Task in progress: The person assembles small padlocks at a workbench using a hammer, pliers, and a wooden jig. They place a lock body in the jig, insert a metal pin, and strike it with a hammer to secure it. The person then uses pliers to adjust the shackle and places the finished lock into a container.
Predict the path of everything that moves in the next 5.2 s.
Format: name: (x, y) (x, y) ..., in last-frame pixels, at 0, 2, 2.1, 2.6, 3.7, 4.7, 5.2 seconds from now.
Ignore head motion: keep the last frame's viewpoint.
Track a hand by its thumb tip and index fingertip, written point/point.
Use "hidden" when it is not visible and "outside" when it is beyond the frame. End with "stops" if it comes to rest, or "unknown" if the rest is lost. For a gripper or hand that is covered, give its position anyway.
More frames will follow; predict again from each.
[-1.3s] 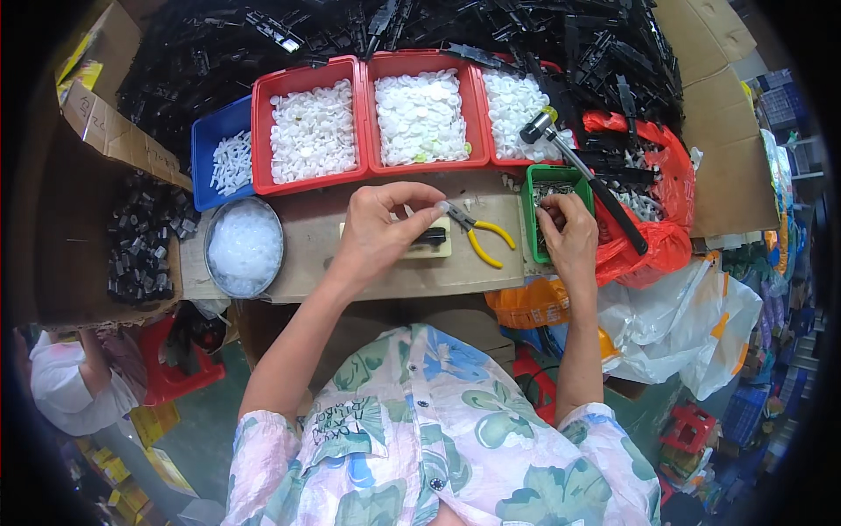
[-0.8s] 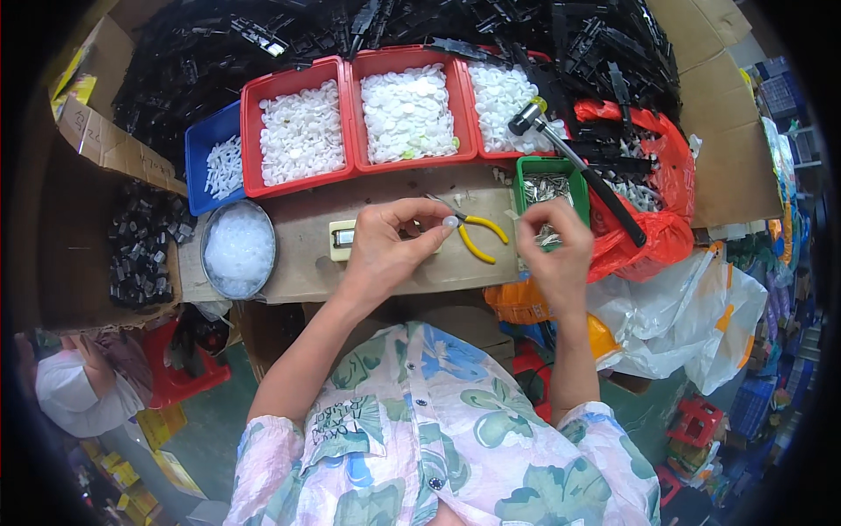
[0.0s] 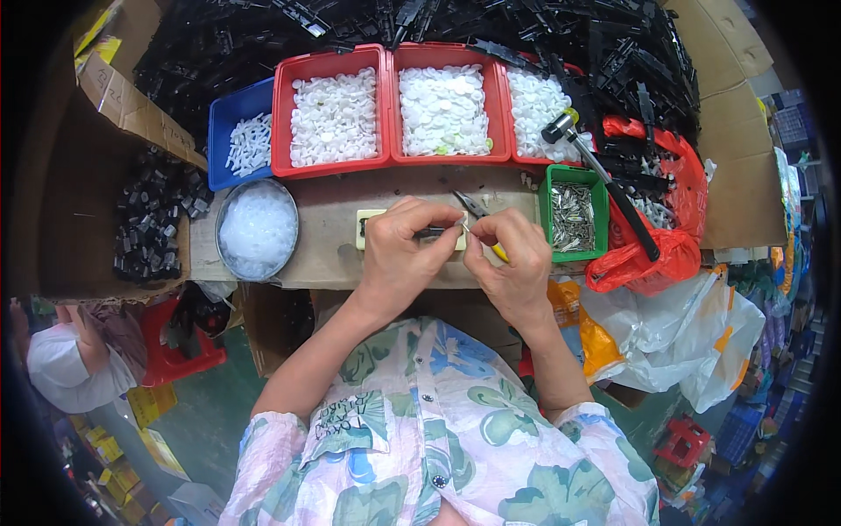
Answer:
small white plastic gear: (461, 226) hidden hidden (393, 227) stops
small white plastic gear: hidden hidden hidden hidden (497, 213) (501, 231) (489, 227)
left hand: (453, 230)/(455, 215) (411, 244)/(415, 229) (452, 197)/(455, 189) (506, 127)/(503, 123) (490, 217)/(487, 217) (493, 234)/(490, 236) (476, 223)/(474, 237)
right hand: (470, 239)/(478, 233) (534, 222)/(539, 215) (569, 226)/(573, 221) (570, 227)/(575, 227) (573, 226)/(574, 223) (513, 238)/(520, 230) (497, 238)/(502, 226)

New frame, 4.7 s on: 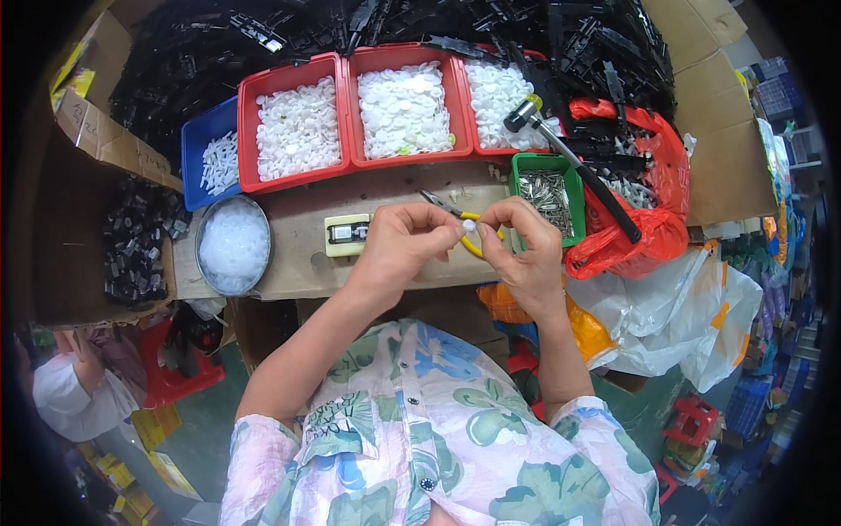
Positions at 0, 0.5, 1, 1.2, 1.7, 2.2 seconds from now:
small white plastic gear: (469, 226) (455, 223) (382, 227) stops
left hand: (459, 230)/(458, 232) (440, 221)/(440, 235) (368, 261)/(364, 246) (378, 264)/(377, 247) stops
right hand: (481, 232)/(486, 224) (465, 233)/(467, 221) (396, 234)/(397, 227) (399, 236)/(398, 231) (400, 235)/(392, 226) (645, 185)/(638, 174)

